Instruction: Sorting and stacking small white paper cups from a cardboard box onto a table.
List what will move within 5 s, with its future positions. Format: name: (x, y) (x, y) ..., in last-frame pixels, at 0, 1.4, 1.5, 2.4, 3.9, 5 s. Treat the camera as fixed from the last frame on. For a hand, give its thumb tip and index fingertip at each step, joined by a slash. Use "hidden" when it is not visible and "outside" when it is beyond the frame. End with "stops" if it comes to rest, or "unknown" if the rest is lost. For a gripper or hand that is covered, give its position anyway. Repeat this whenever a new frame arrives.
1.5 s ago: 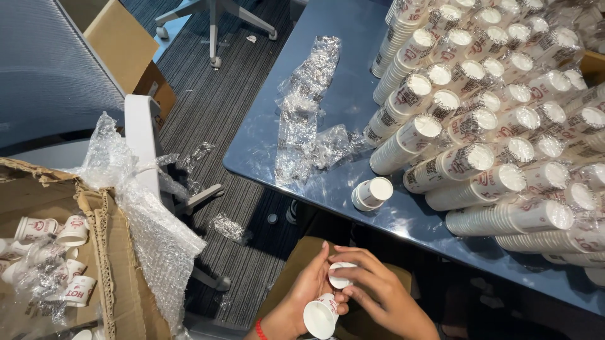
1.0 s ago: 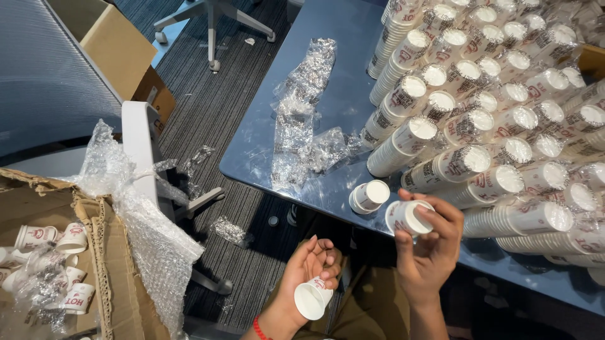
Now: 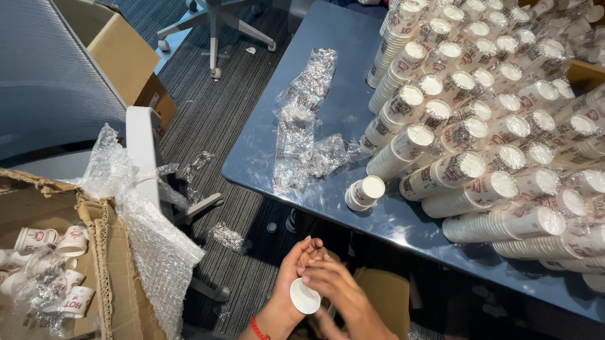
white paper cup: (305, 296) (372, 182) (379, 181) hidden hidden hidden
left hand: (308, 239)/(318, 247) (316, 250)/(320, 251) (312, 251)/(316, 253) (52, 317)/(67, 305) outside/(136, 339) outside/(148, 335)
right hand: (312, 305)/(307, 278) (359, 192)/(370, 168) (366, 193)/(377, 169) (261, 265)/(259, 259) outside/(128, 334) outside/(153, 327)

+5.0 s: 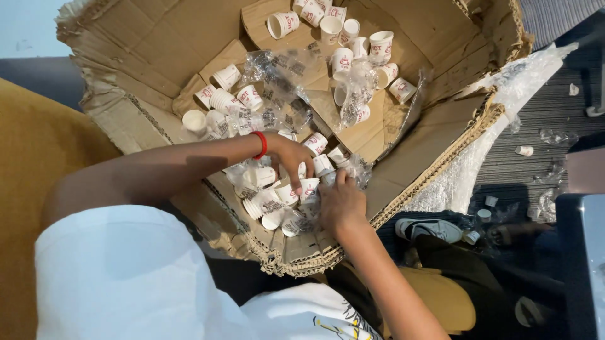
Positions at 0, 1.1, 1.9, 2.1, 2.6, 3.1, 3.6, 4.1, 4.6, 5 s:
short stack of paper cups: hidden (394, 202) outside outside outside outside hidden hidden hidden hidden
few nested paper cups: hidden (351, 170) outside outside outside outside outside outside outside hidden
white paper cup: hidden (317, 176) (487, 338) (470, 338) (479, 337) outside outside outside outside outside
left hand: (296, 194)/(307, 182) (335, 145)/(337, 164) (504, 318)/(504, 336) (485, 320)/(487, 336) (498, 317)/(501, 333) (509, 338)/outside (487, 329)/outside (496, 322)/outside outside (486, 335)/outside
right hand: (322, 210)/(324, 187) (407, 222)/(411, 211) outside outside outside outside outside outside outside outside

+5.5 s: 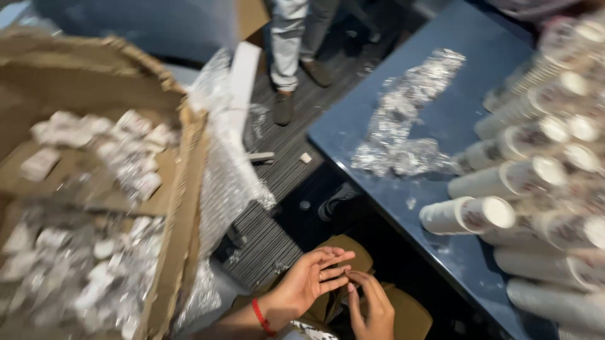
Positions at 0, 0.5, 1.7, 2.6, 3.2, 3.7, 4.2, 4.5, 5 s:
white paper cup: hidden hidden hidden hidden hidden (255, 215) (379, 245) stops
white paper cup: hidden hidden hidden hidden hidden (278, 236) (384, 274) stops
white paper cup: hidden hidden hidden hidden hidden (216, 215) (364, 224) (364, 223) (360, 220)
white paper cup: hidden hidden hidden hidden hidden (220, 265) (353, 265) (354, 264) (350, 261)
short stack of paper cups: hidden hidden hidden hidden (156, 321) (199, 230) (346, 230) (343, 229) (339, 225)
left hand: (324, 252)/(337, 252) (140, 244)/(155, 235) (168, 306)/(156, 251) (196, 277)/(175, 257) (159, 269)/(162, 256) (199, 245)/(221, 237) (346, 235)/(364, 243) (348, 234)/(363, 242) (343, 228)/(357, 240)
right hand: (349, 285)/(347, 274) (244, 260)/(236, 252) (212, 271)/(180, 239) (202, 258)/(190, 233) (151, 263)/(141, 228) (282, 239)/(271, 202) (372, 276)/(395, 246) (374, 277)/(408, 253) (369, 273)/(403, 257)

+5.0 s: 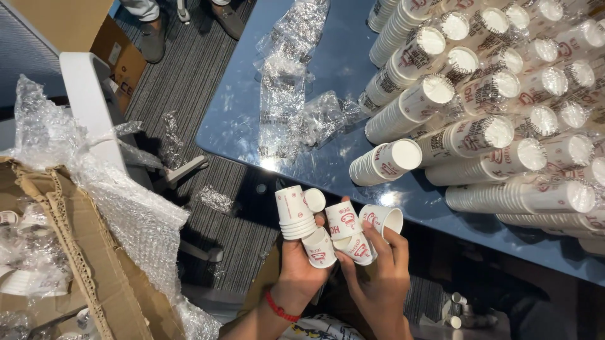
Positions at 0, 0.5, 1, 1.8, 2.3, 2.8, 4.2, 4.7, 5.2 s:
white paper cup: (382, 220) (395, 217) (453, 206) (434, 150) (404, 158) (404, 158) hidden hidden hidden
white paper cup: (342, 219) (342, 219) (342, 220) (342, 223) (335, 220) (342, 228) (406, 152) hidden hidden
white paper cup: (356, 248) (360, 240) (360, 243) (359, 247) (353, 244) (371, 253) (367, 247) (411, 152) (416, 151)
white paper cup: (313, 200) (317, 202) (316, 204) (316, 207) (308, 205) (305, 205) (312, 211) (315, 213) (320, 212)
white paper cup: (319, 248) (321, 253) (320, 257) (319, 260) (313, 259) (313, 257) (319, 264) stops
short stack of paper cups: (295, 212) (296, 215) (292, 218) (293, 221) (285, 218) (281, 219) (289, 222) (292, 226) (296, 225)
left hand: (299, 216)/(317, 223) (299, 213)/(320, 223) (298, 216)/(317, 227) (293, 218)/(319, 223) (287, 216)/(311, 223) (282, 225)/(306, 218) (295, 224)/(316, 226) (293, 224)/(312, 220) (298, 227)/(319, 225)
right hand: (341, 253)/(368, 224) (379, 250)/(390, 224) (428, 225)/(478, 193) (438, 172)/(470, 141) (413, 222)/(434, 199) (362, 264)/(384, 226) (364, 265)/(375, 229) (399, 170)/(422, 153) (363, 238)/(368, 218)

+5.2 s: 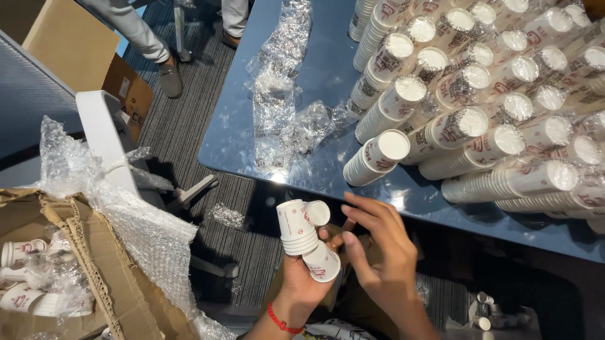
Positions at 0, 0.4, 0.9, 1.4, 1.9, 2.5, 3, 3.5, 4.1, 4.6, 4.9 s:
white paper cup: (317, 213) (346, 224) (422, 144) (393, 152) (393, 152) hidden hidden hidden hidden hidden hidden
white paper cup: (321, 263) (333, 274) (322, 274) (315, 262) (336, 253) (397, 150) (399, 147) (399, 147) hidden hidden hidden
short stack of paper cups: (297, 228) (317, 225) (301, 219) (290, 212) (288, 212) (319, 221) (336, 233) (332, 227) (329, 231) (426, 190) (413, 179)
white paper cup: hidden hidden hidden hidden hidden hidden (346, 224) (419, 203) (403, 151) stops
left hand: (298, 229)/(317, 226) (321, 234)/(340, 228) (308, 230)/(322, 214) (297, 221)/(312, 208) (295, 218)/(306, 211) (323, 233)/(336, 226) (328, 236)/(341, 225) (309, 221)/(330, 211) (306, 222)/(328, 210) (365, 238)/(369, 222) (297, 198)/(296, 187)
right hand: (354, 233)/(354, 212) (339, 244)/(340, 218) (429, 171)/(417, 139) (383, 198)/(384, 184) (329, 268)/(339, 253) (381, 168)/(401, 144) (344, 239)/(350, 213) (416, 219)/(445, 201) (357, 244)/(381, 224) (405, 202)/(435, 179) (398, 212)/(430, 198)

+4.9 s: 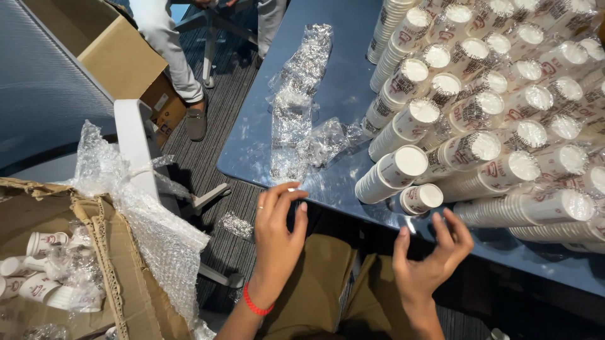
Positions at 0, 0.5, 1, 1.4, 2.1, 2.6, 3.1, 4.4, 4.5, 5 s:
tall stack of white paper cups: (389, 175) (389, 175) (389, 175) (389, 175) (389, 175) (389, 175) (377, 184) (352, 198) (339, 198) (349, 192)
clear plastic sleeve: (290, 144) (279, 138) (318, 210) (336, 257) (430, 275) (495, 142) (397, 167) (353, 199) (340, 201) (351, 195)
left hand: (306, 206)/(306, 196) (268, 171)/(270, 152) (324, 255)/(323, 236) (326, 222)/(320, 209) (331, 206)/(326, 195) (374, 169)/(391, 143) (353, 217)/(350, 176) (335, 234)/(321, 239) (352, 242)/(333, 243) (364, 229)/(372, 217)
right hand: (405, 228)/(437, 215) (313, 237)/(310, 218) (332, 206)/(332, 170) (341, 238)/(340, 210) (404, 216)/(392, 215) (431, 174)/(438, 163) (373, 215)/(378, 194) (343, 260)/(351, 262) (351, 257)/(360, 259) (371, 244)/(377, 239)

